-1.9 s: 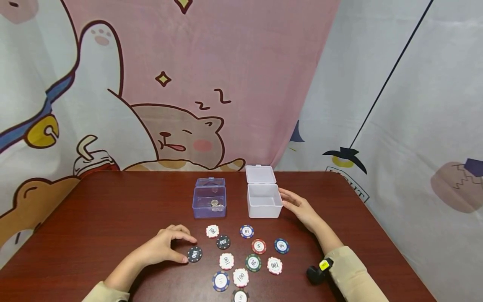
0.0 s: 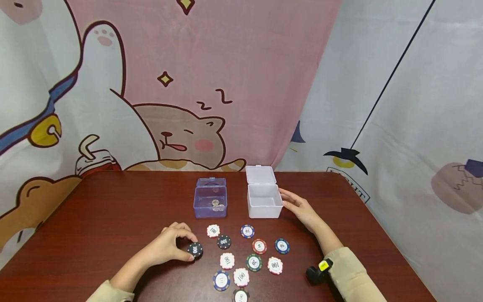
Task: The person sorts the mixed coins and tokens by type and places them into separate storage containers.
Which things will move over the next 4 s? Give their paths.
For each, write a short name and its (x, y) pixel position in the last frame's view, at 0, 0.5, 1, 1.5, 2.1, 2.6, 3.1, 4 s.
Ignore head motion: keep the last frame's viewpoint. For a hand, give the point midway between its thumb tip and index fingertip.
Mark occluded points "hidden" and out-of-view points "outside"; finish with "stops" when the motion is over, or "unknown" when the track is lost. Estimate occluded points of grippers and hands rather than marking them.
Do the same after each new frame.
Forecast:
black 100 poker chip: (195, 249) (202, 244) (210, 237) (224, 224) (237, 210) (247, 198) (254, 191) (258, 191)
left hand: (201, 253) (208, 247) (216, 241) (230, 226) (243, 212) (253, 200) (259, 193) (264, 193)

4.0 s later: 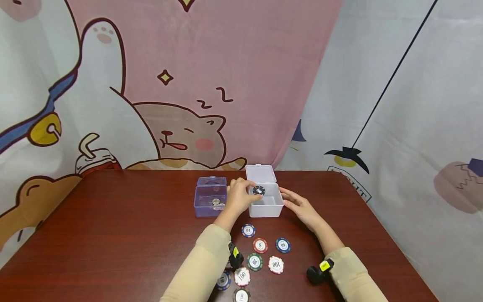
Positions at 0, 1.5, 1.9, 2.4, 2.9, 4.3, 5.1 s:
black 100 poker chip: (259, 190) (257, 202) stops
left hand: (265, 192) (263, 190) (263, 189) (258, 197) (258, 214) (255, 232) (255, 234)

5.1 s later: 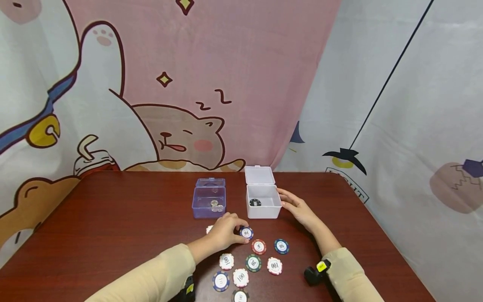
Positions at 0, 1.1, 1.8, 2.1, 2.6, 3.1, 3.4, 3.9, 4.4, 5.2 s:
blue and white 10 poker chip: (247, 233) (246, 217) (256, 208) (256, 199) (258, 193) (259, 191) (259, 192) (257, 201) stops
left hand: (254, 235) (254, 220) (263, 210) (264, 201) (265, 195) (266, 193) (266, 193) (266, 193) (265, 192) (259, 198)

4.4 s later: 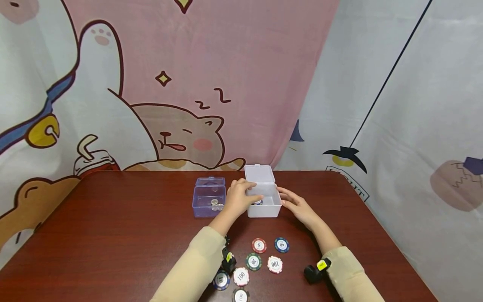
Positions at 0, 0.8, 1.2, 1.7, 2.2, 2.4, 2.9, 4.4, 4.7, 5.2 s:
left hand: (265, 191) (259, 198) (252, 207) (240, 218) (226, 227) (223, 230) (219, 233) (219, 237) (220, 236) (226, 229)

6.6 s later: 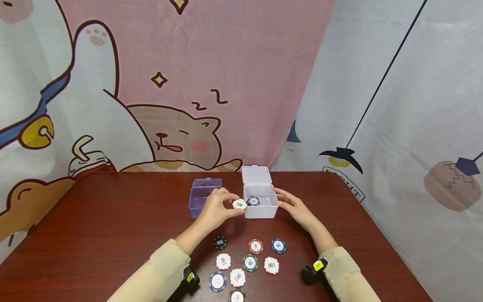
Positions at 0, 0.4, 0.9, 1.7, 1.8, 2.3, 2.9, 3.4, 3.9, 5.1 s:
white 100 poker chip with red edge marks: (239, 205) (246, 200) (251, 194) (253, 192) (254, 192) (251, 193) (251, 205) stops
left hand: (246, 207) (254, 202) (258, 196) (261, 193) (262, 193) (259, 193) (259, 191) (262, 193) (257, 203) (234, 234)

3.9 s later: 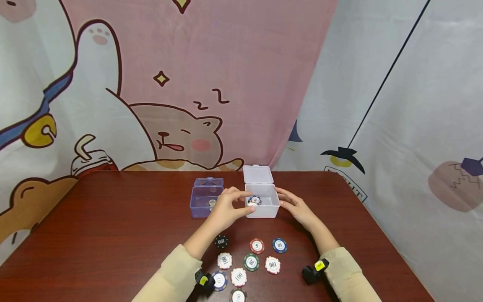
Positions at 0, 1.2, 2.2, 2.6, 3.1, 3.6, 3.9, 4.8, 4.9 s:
black 100 poker chip: (221, 242) (221, 242) (221, 242) (221, 241) (222, 243) (221, 245) (222, 241) (231, 227) (234, 223)
left hand: (258, 203) (235, 234) (228, 242) (228, 244) (228, 246) (228, 248) (229, 244) (239, 230) (241, 227)

